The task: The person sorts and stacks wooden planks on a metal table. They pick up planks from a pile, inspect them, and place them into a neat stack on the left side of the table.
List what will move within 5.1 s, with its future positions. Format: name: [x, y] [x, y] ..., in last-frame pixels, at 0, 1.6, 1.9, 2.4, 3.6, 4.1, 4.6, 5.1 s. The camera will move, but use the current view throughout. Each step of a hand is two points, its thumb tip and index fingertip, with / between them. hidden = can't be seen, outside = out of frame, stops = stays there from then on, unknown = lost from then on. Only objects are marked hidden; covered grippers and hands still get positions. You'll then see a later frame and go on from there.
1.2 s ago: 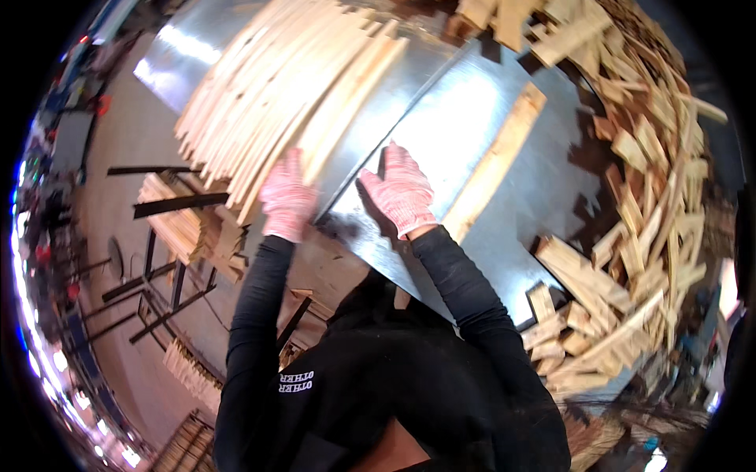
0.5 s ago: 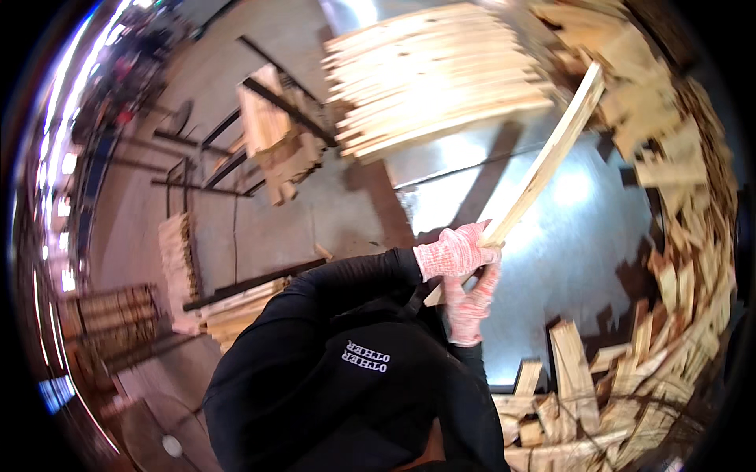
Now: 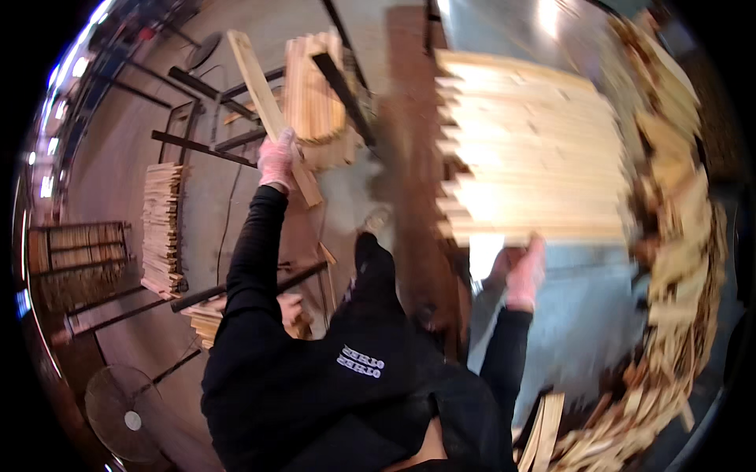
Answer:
curved pale wooden plank: [537, 237] [537, 237] [543, 238] [558, 234] hidden hidden hidden hidden
curved golden wooden plank: hidden [527, 205] [428, 239] [504, 227] outside outside outside outside
left hand: [288, 132]/[289, 137] [416, 206]/[417, 205] [218, 226]/[231, 207] [498, 87]/[529, 86] [532, 392]/[542, 381] [525, 386]/[535, 376] [500, 444]/[511, 436] [490, 459]/[500, 453]
right hand: [533, 247]/[529, 246] [533, 331]/[543, 318] [539, 239]/[531, 230] [511, 365]/[562, 338] outside outside outside outside

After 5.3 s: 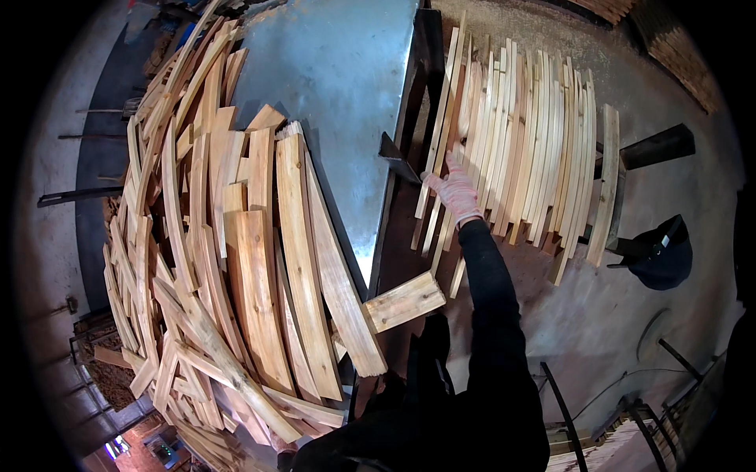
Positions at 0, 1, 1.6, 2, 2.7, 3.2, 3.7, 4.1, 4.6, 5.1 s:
wide tan wooden plank: hidden [156, 382] [197, 433] [172, 433] hidden hidden hidden hidden hidden hidden
curved tan wooden plank: hidden hidden hidden hidden [278, 426] [267, 428] [289, 401] [289, 401] [302, 419] [293, 421]
smooth tan wooden plank: hidden hidden hidden hidden hidden hidden [280, 458] [296, 455] [295, 470] [285, 455]
curved plank with dark marks: hidden hidden hidden hidden [237, 386] [209, 353] [288, 471] outside outside outside
left hand: [296, 433]/[288, 426] [216, 445]/[209, 390] [238, 459]/[239, 442] [250, 453]/[251, 443] [286, 457]/[287, 446] [256, 454]/[262, 446] [303, 458]/[305, 454] [310, 462]/[314, 454] outside/[301, 470] [289, 462]/[296, 457]
right hand: [427, 172]/[449, 154] [281, 447]/[258, 418] [268, 455]/[269, 446] [204, 438]/[209, 432] [268, 466]/[261, 463] [276, 371]/[255, 346] [298, 456]/[280, 450] [320, 459]/[305, 448] [301, 457]/[294, 438] [293, 459]/[303, 449]

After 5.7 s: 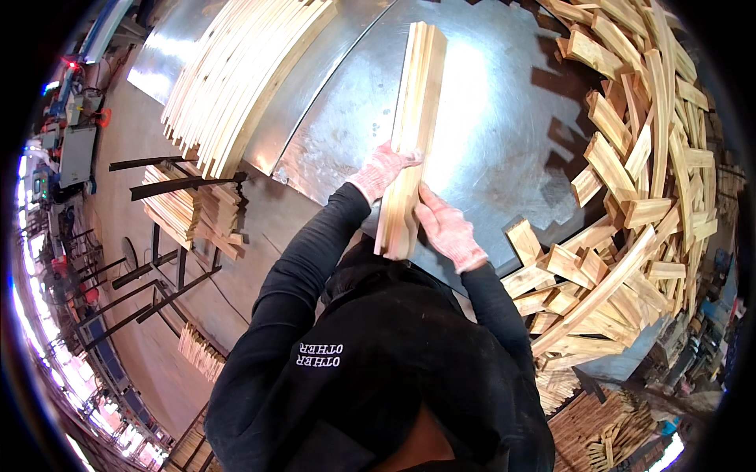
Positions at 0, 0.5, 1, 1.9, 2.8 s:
curved tan wooden plank: [422, 139] [430, 136] outside hidden hidden
smooth tan wooden plank: [410, 137] [411, 128] outside hidden hidden
curved plank with dark marks: [398, 136] [400, 132] [375, 117] [466, 207] [403, 124]
wide orange-tan wooden plank: hidden hidden hidden [580, 235] [409, 123]
pair of reddish wooden planks: hidden hidden hidden [623, 303] [531, 218]
left hand: [420, 154]/[412, 146] [422, 140]/[419, 141] [374, 180]/[352, 156] [527, 293]/[533, 270] [379, 189]/[361, 167]
right hand: [418, 211]/[431, 183] [415, 244]/[446, 203] outside [574, 284]/[584, 266] [527, 196]/[536, 180]

